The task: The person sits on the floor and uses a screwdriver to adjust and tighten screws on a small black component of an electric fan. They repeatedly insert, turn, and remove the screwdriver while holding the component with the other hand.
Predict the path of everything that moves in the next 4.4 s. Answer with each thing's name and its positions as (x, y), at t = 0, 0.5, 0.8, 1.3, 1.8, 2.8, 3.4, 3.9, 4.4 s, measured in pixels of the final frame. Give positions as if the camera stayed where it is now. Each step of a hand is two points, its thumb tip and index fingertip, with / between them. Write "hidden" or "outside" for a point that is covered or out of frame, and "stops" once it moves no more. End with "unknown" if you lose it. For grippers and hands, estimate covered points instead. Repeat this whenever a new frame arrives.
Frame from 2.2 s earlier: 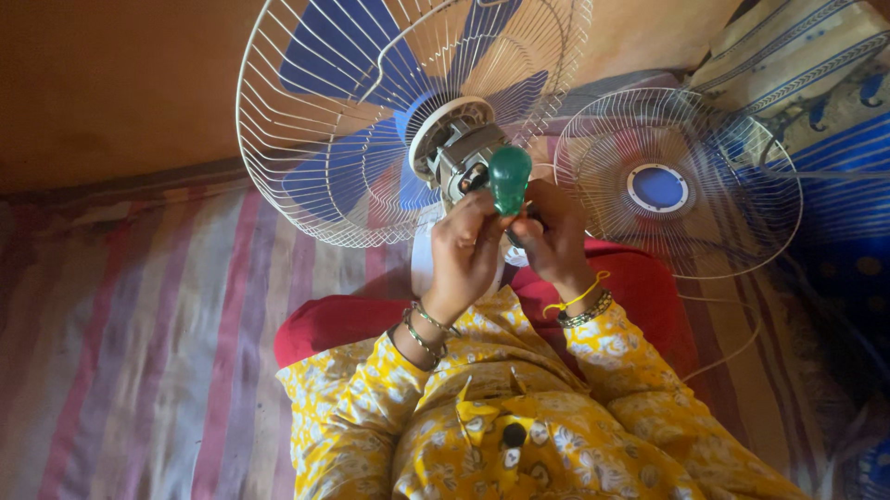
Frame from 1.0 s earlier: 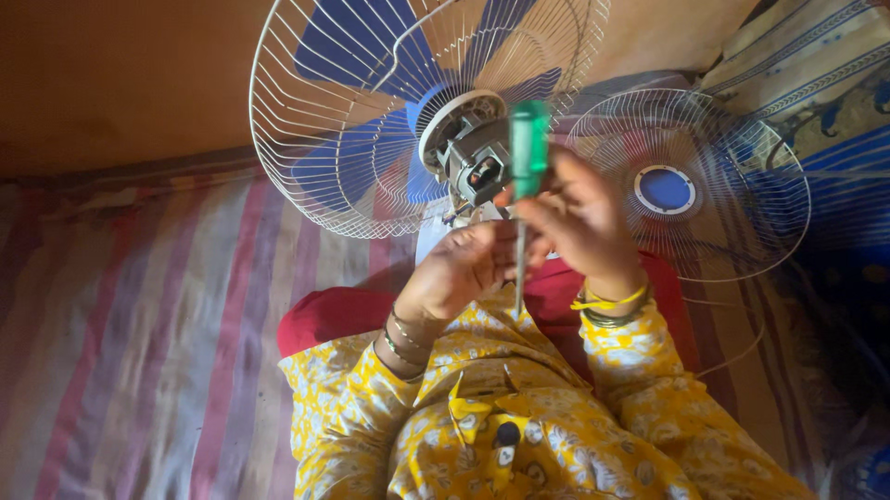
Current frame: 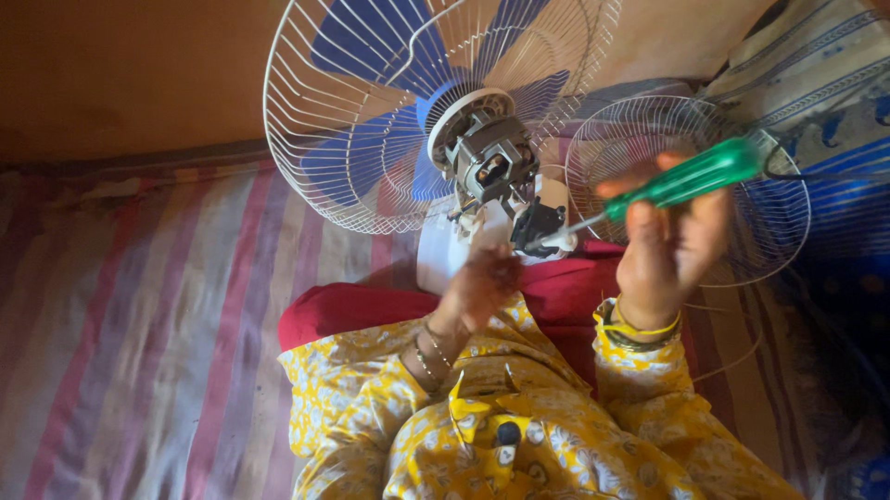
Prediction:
green-handled screwdriver: (637, 200) (615, 226) (609, 226) (592, 226) (596, 237) (594, 240) (557, 260) (550, 241) (553, 262)
left hand: (485, 247)/(502, 251) (508, 236)/(538, 237) (512, 238)/(536, 235) (504, 234)/(531, 233) (512, 240)/(533, 235) (513, 242)/(528, 237) (506, 242)/(530, 233) (512, 248)/(530, 242) (509, 253)/(529, 246)
right hand: (635, 204)/(661, 168) (608, 237)/(637, 193) (598, 234)/(627, 188) (579, 235)/(601, 194) (544, 251)/(611, 208) (619, 265)/(565, 215) (562, 295)/(535, 254) (545, 259)/(510, 228) (566, 283)/(517, 246)

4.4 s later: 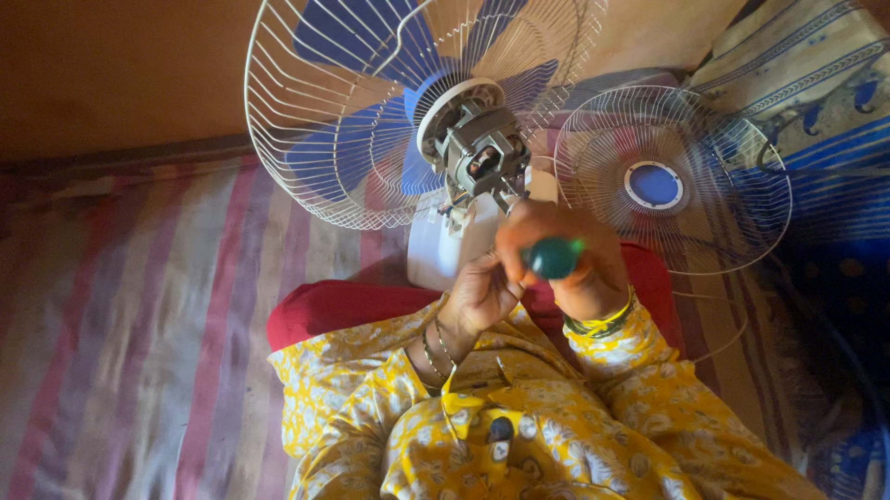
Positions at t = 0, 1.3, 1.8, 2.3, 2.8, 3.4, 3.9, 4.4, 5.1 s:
green-handled screwdriver: (547, 258) (536, 327) (479, 333) (570, 202) (600, 209) (597, 213) (599, 213) (582, 234) (557, 266)
left hand: (500, 246)/(520, 238) (486, 240)/(528, 254) (487, 245)/(521, 241) (496, 248)/(515, 241) (497, 247)/(521, 241) (496, 245)/(517, 239) (496, 243)/(521, 242) (497, 248)/(516, 243) (489, 262)/(507, 255)
right hand: (560, 281)/(510, 242) (543, 421)/(504, 397) (447, 419)/(422, 406) (584, 244)/(536, 198) (606, 243)/(568, 192) (598, 248)/(568, 195) (584, 249)/(584, 184) (578, 266)/(564, 223) (554, 293)/(539, 233)

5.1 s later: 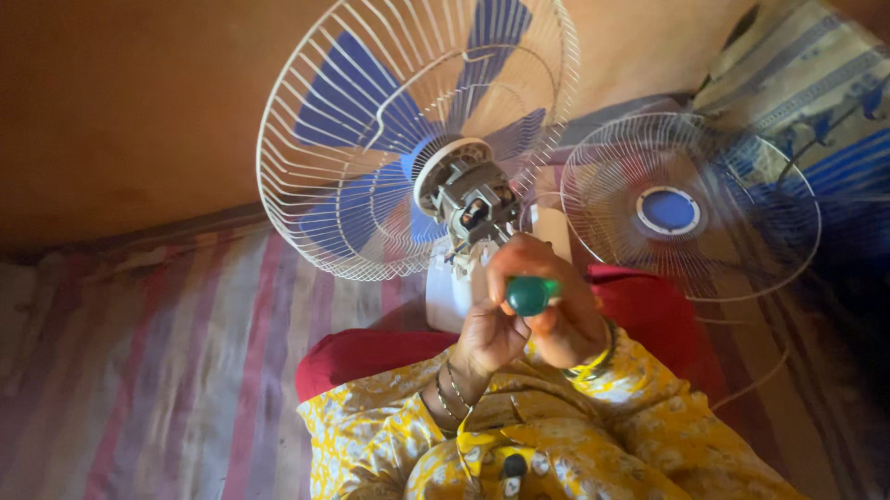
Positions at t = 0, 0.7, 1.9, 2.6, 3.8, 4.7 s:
green-handled screwdriver: (524, 296) (545, 282) (738, 305) (634, 357) (572, 272) (517, 244)
left hand: (498, 291)/(516, 283) (508, 275)/(531, 270) (504, 273)/(530, 262) (501, 270)/(534, 263) (502, 268)/(530, 261) (499, 263)/(526, 256)
right hand: (524, 322)/(505, 267) (503, 300)/(578, 250) (784, 295)/(747, 295) (613, 365)/(596, 351) (608, 306)/(585, 245) (512, 262)/(507, 223)

